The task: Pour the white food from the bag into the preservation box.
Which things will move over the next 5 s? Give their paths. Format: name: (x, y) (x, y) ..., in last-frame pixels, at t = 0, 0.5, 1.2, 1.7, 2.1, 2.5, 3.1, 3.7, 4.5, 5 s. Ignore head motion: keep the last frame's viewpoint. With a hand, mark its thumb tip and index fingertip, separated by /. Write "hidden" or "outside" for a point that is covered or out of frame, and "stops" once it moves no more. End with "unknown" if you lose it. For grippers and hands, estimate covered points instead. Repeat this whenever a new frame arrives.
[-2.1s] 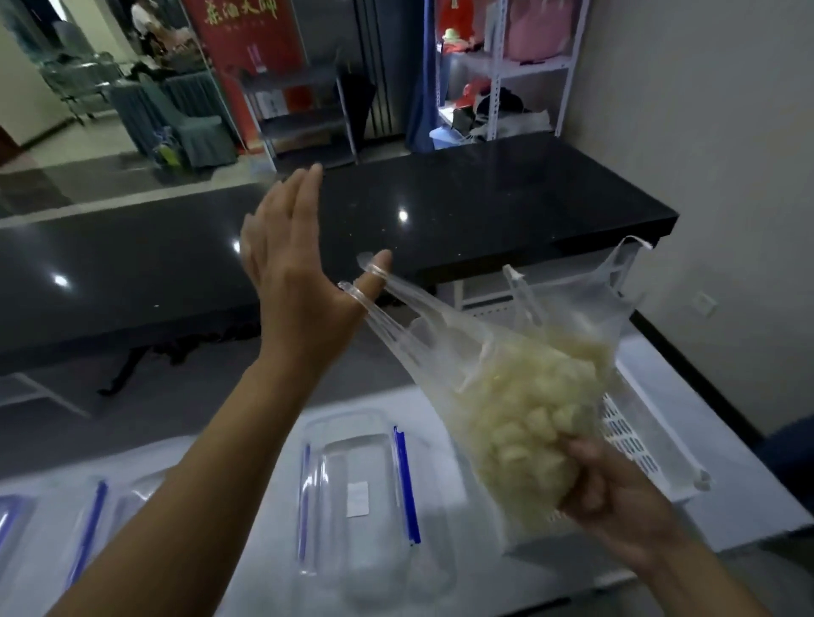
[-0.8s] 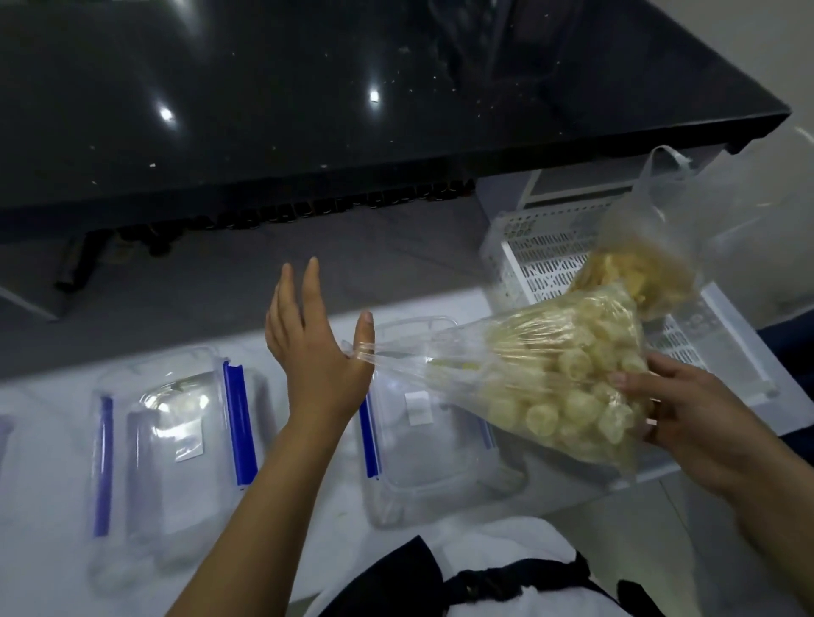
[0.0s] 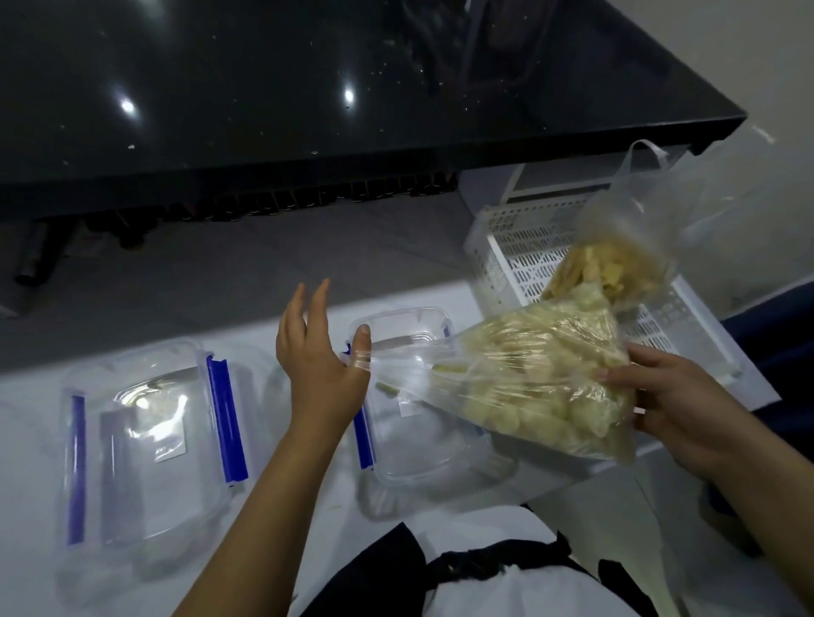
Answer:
clear plastic bag for white food: (534, 375) (517, 368) (520, 376) (513, 375) (494, 368) (489, 375) (494, 374) (482, 375) (431, 437) (431, 437)
left hand: (362, 325)/(327, 281) (358, 322)/(335, 280) (350, 326)/(327, 286) (355, 340)/(338, 300) (338, 346)/(321, 309) (339, 351)/(323, 318) (337, 360)/(324, 326) (336, 372)/(333, 342) (371, 404)/(351, 346) (368, 304)/(382, 304)
right hand: (602, 383)/(583, 348) (591, 358)/(578, 331) (581, 364)/(575, 318) (582, 342)/(575, 300) (573, 331)/(571, 276) (572, 339)/(571, 281) (574, 332)/(572, 281) (572, 324)/(568, 268) (514, 392)/(507, 365) (501, 412)/(478, 425)

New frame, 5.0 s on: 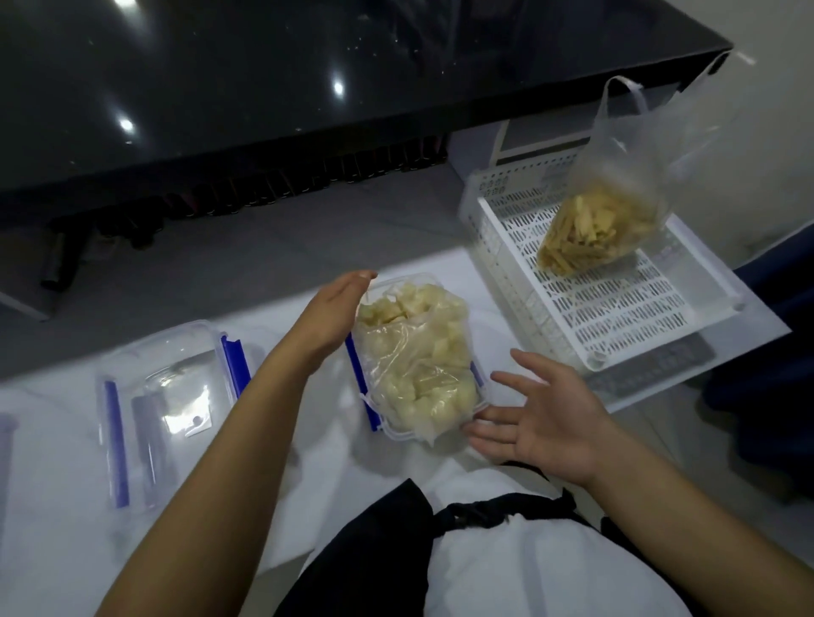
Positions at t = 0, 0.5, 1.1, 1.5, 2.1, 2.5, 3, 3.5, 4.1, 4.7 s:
clear plastic bag for white food: (420, 369) (420, 369) (443, 342) (439, 315) (419, 277) (405, 241) (395, 230) (396, 202) (393, 231) (458, 282)
left hand: (364, 270)/(379, 272) (325, 352)/(326, 335) (418, 343)/(415, 343) (334, 279)/(351, 285) (399, 323)/(378, 265) (356, 271)/(362, 266) (349, 261)/(358, 255) (344, 240)/(353, 233) (340, 262)/(348, 256) (295, 365)/(298, 356)
right hand: (500, 358)/(481, 376) (515, 272)/(484, 280) (507, 338)/(501, 338) (540, 287)/(534, 285) (482, 283)/(470, 284) (473, 280)/(465, 275) (478, 256)/(465, 258) (485, 241)/(472, 239) (483, 243)/(472, 245) (518, 281)/(510, 286)

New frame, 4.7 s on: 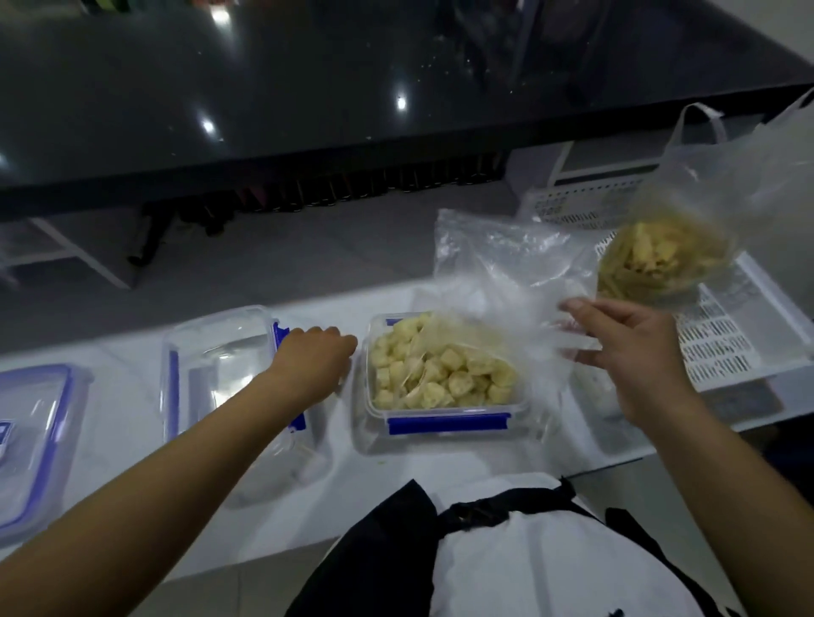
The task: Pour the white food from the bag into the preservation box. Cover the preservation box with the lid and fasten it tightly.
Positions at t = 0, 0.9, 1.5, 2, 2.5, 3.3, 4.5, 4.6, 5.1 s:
clear plastic bag for white food: (509, 293) (601, 334) (717, 359) (702, 349) (681, 337) (689, 333) stops
clear preservation box with blue clips: (443, 375) (443, 375) (443, 375) (443, 375) (443, 375) (451, 372) (460, 353) stops
clear lid with blue rim: (19, 443) (19, 443) (19, 443) (19, 443) (19, 443) (19, 443) (19, 443) (19, 443) outside
left hand: (337, 358)/(340, 350) (486, 340)/(495, 301) (644, 392)/(651, 333) (678, 376)/(651, 345) (668, 363)/(632, 353) (492, 420)/(431, 416) (80, 503)/(10, 469) (36, 500)/outside (53, 468)/outside
right hand: (568, 300)/(560, 303) (668, 331)/(668, 325) outside (690, 359)/(680, 341) (680, 342)/(667, 325) (533, 390)/(482, 314) (233, 493)/(226, 414) (216, 508)/(217, 432) (205, 492)/(221, 417)

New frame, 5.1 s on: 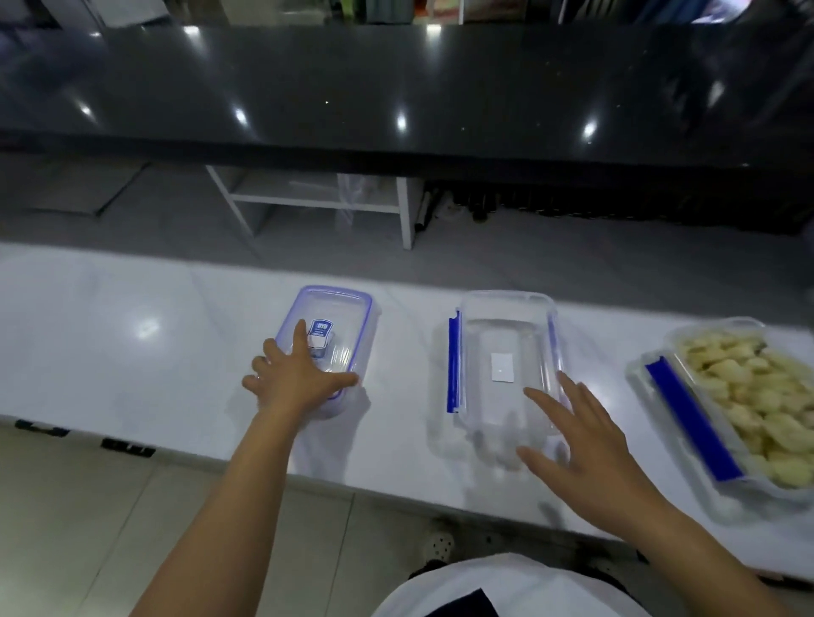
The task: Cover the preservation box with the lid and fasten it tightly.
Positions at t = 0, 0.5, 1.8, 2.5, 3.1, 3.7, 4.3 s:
clear preservation box with blue clips: (744, 407) (744, 407) (741, 432) (762, 423) (756, 415) (753, 417) (739, 399)
clear lid with blue rim: (320, 341) (543, 340) (549, 356) (549, 356) (549, 356) (549, 356) (540, 353)
left hand: (359, 375)/(299, 322) (582, 412)/(522, 319) (726, 366)/(717, 389) (733, 360)/(737, 381) (724, 362)/(708, 373) (717, 370)/(714, 379) (574, 383)/(510, 302)
right hand: (519, 445)/(528, 384) (689, 445)/(704, 389) outside/(813, 403) outside outside outside/(803, 390) (754, 418)/(746, 370)

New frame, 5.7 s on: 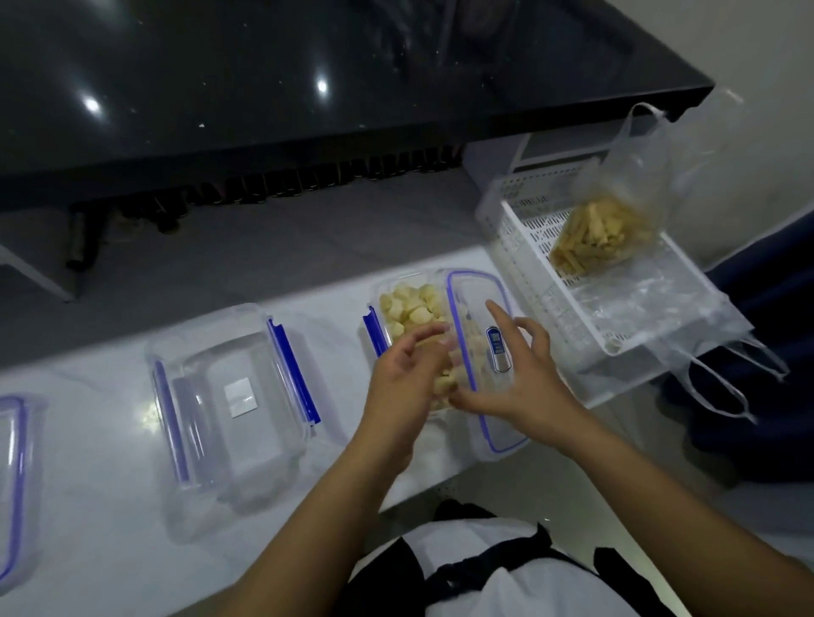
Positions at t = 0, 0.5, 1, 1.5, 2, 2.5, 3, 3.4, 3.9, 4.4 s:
clear preservation box with blue clips: (426, 333) (444, 338) (461, 328) (453, 327) (452, 330) (453, 336) (452, 337) (448, 344) (442, 350) (444, 359)
clear lid with blue rim: (490, 356) (541, 404) (558, 404) (520, 366) (514, 359) (485, 325) (463, 320) (460, 330) (455, 339) (450, 348)
left hand: (440, 337)/(448, 324) (419, 363)/(410, 344) (438, 347)/(433, 348) (436, 348)/(434, 347) (436, 349)/(435, 348) (433, 349)/(433, 348) (431, 346)/(400, 328) (415, 357)/(395, 334) (418, 348)/(397, 325) (417, 350)/(387, 316)
right hand: (451, 404)/(488, 299) (526, 476)/(530, 364) (540, 476)/(544, 382) (507, 429)/(504, 345) (505, 418)/(500, 334) (476, 381)/(478, 299) (446, 368)/(448, 293) (432, 375)/(445, 300) (432, 370)/(449, 306) (494, 364)/(494, 331)

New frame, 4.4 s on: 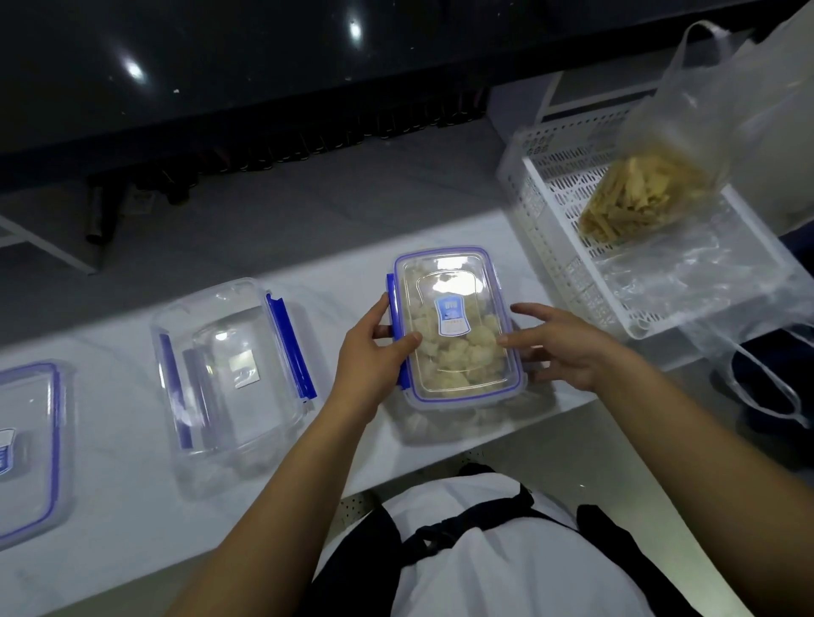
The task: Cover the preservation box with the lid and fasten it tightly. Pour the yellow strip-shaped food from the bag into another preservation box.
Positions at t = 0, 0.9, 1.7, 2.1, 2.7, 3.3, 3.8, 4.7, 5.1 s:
clear preservation box with blue clips: (454, 333) (453, 330) (465, 294) (479, 287) stops
clear lid with blue rim: (455, 324) (453, 320) (467, 285) stops
plastic bag of yellow food strips: (649, 176) (649, 176) (649, 176) (649, 176) (643, 186) (630, 145) (508, 206) (378, 312) (378, 319)
left hand: (415, 328)/(386, 291) (417, 348)/(391, 310) (459, 281)/(426, 236) (644, 129)/(646, 17) (768, 41)/outside outside outside (121, 311)/(66, 267) (130, 318)/(105, 275)
right hand: (497, 345)/(504, 308) (500, 348)/(507, 309) (545, 281)/(550, 239) outside outside (787, 142)/(759, 141) (610, 185)/(534, 189) (345, 337)/(354, 301) (330, 337)/(351, 295)

